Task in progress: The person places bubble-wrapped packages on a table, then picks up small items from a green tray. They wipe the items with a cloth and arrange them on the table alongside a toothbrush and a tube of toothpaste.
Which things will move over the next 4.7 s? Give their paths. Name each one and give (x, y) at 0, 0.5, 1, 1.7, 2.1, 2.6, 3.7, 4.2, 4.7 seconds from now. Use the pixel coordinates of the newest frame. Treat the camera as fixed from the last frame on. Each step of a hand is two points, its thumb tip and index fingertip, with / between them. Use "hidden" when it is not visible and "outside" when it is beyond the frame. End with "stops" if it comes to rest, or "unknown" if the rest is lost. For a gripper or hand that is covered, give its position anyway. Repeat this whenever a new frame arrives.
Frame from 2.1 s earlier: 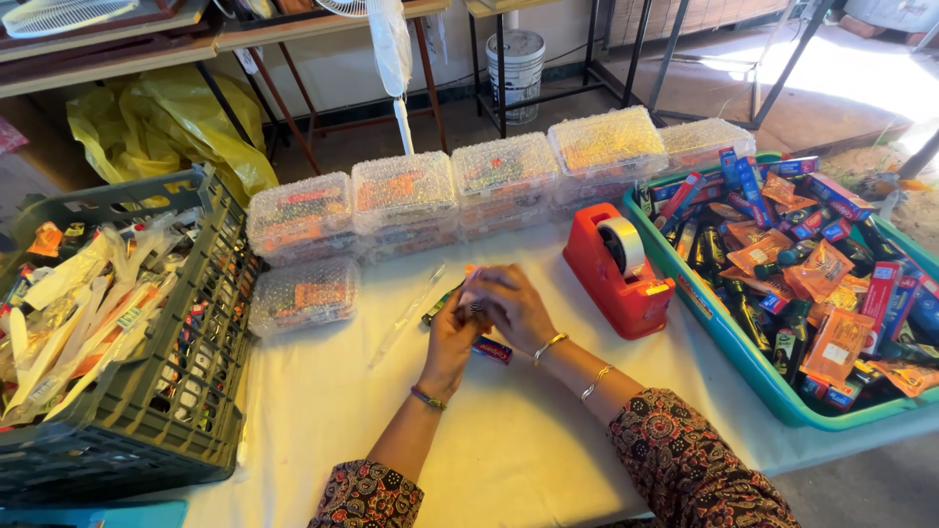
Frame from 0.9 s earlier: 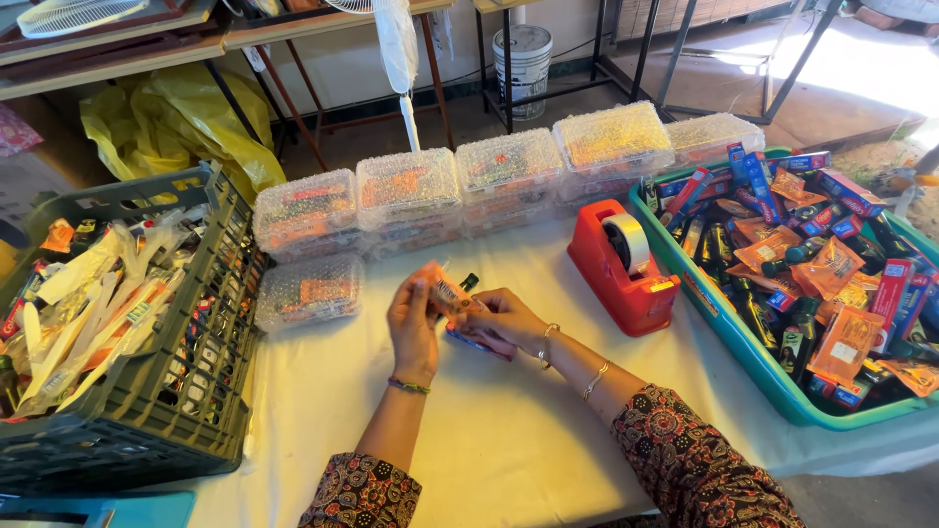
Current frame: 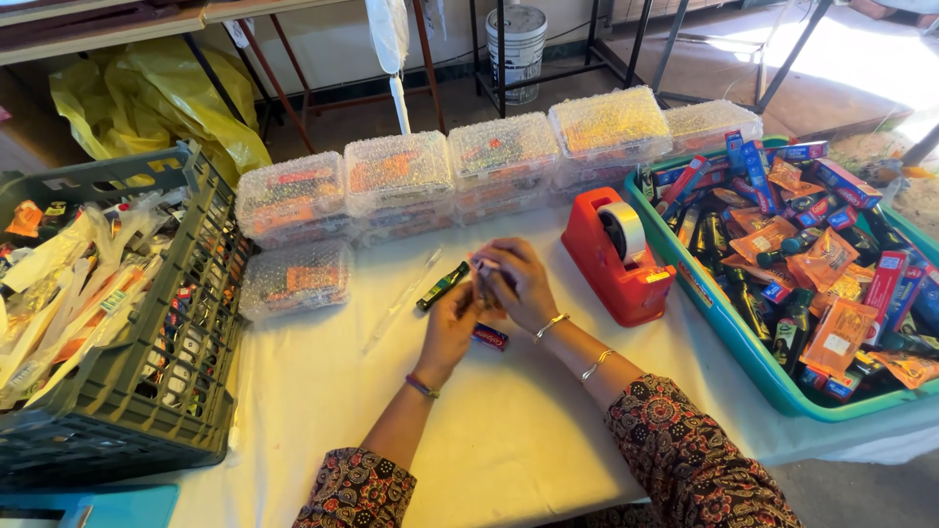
orange sachet: (481, 287) (491, 287) (463, 279) stops
small pink patterned cloth: (487, 274) (508, 255) (502, 255) (495, 262) (472, 279) (482, 264) (490, 258) stops
small dark green bottle: (443, 286) (443, 286) (449, 280) (436, 274) (461, 297) (480, 288) (472, 293) (482, 289) (498, 284)
left hand: (485, 301)/(492, 288) (484, 301)/(492, 286) (437, 297)/(426, 285) (428, 292)/(418, 297) (454, 282)/(467, 308) (483, 292)/(468, 295) (488, 309)/(477, 293) (484, 299)/(484, 296) (494, 303)/(489, 297)
right hand: (489, 267)/(484, 255) (506, 254)/(500, 244) (500, 251)/(497, 247) (494, 257)/(488, 251) (474, 275)/(466, 263) (476, 261)/(483, 278) (486, 255)/(489, 267) stops

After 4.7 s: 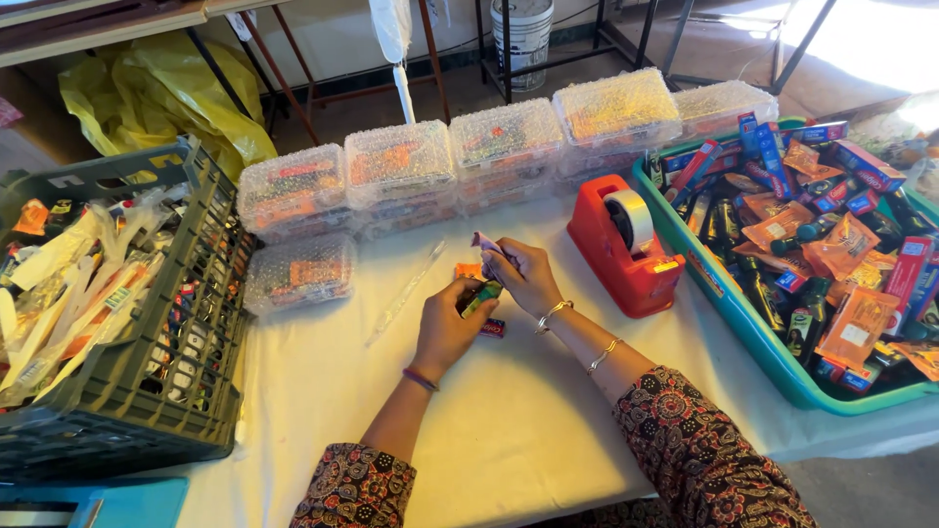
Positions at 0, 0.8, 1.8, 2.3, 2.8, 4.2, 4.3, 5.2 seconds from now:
small pink patterned cloth: (491, 257) (489, 261) (486, 260) (441, 279) (467, 302) (468, 309) (477, 324) (455, 297)
small dark green bottle: (478, 298) (481, 304) (481, 300) (429, 261) (437, 281) (446, 284) (451, 285) (437, 287)
left hand: (496, 300)/(491, 295) (484, 294)/(497, 307) (499, 303)/(486, 297) (423, 274)/(446, 252) (422, 267)/(423, 262) (428, 264)/(423, 271) (433, 267)/(426, 268) (427, 267)/(427, 256)
right hand: (487, 253)/(490, 266) (483, 259)/(485, 268) (485, 252)/(484, 267) (446, 286)/(440, 268) (462, 281)/(468, 293) (453, 302)/(450, 272) (454, 301)/(451, 279) (447, 290)/(450, 295)

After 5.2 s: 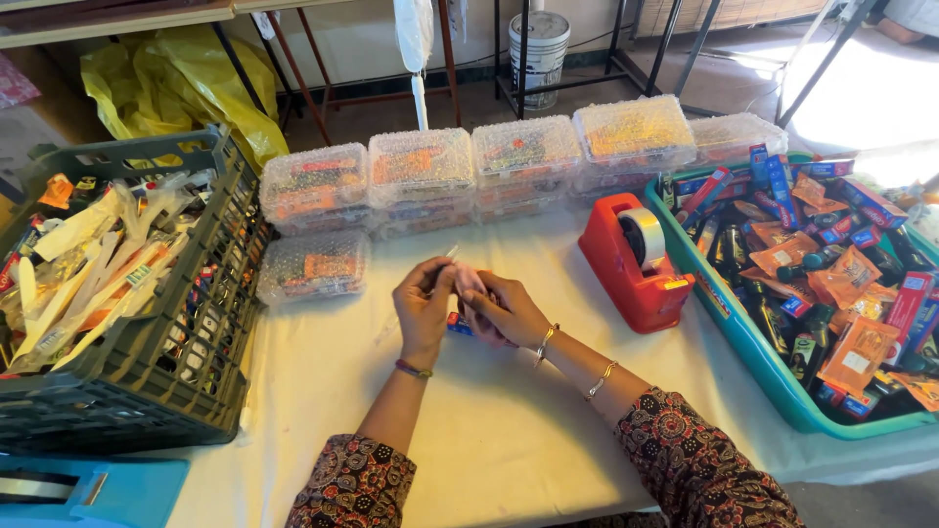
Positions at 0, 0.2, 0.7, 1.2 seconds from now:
small pink patterned cloth: (474, 301) (474, 314) (477, 320) (482, 319)
right hand: (467, 294)/(469, 299) (465, 304)/(464, 312) (461, 304)/(456, 317) (467, 288)/(465, 309)

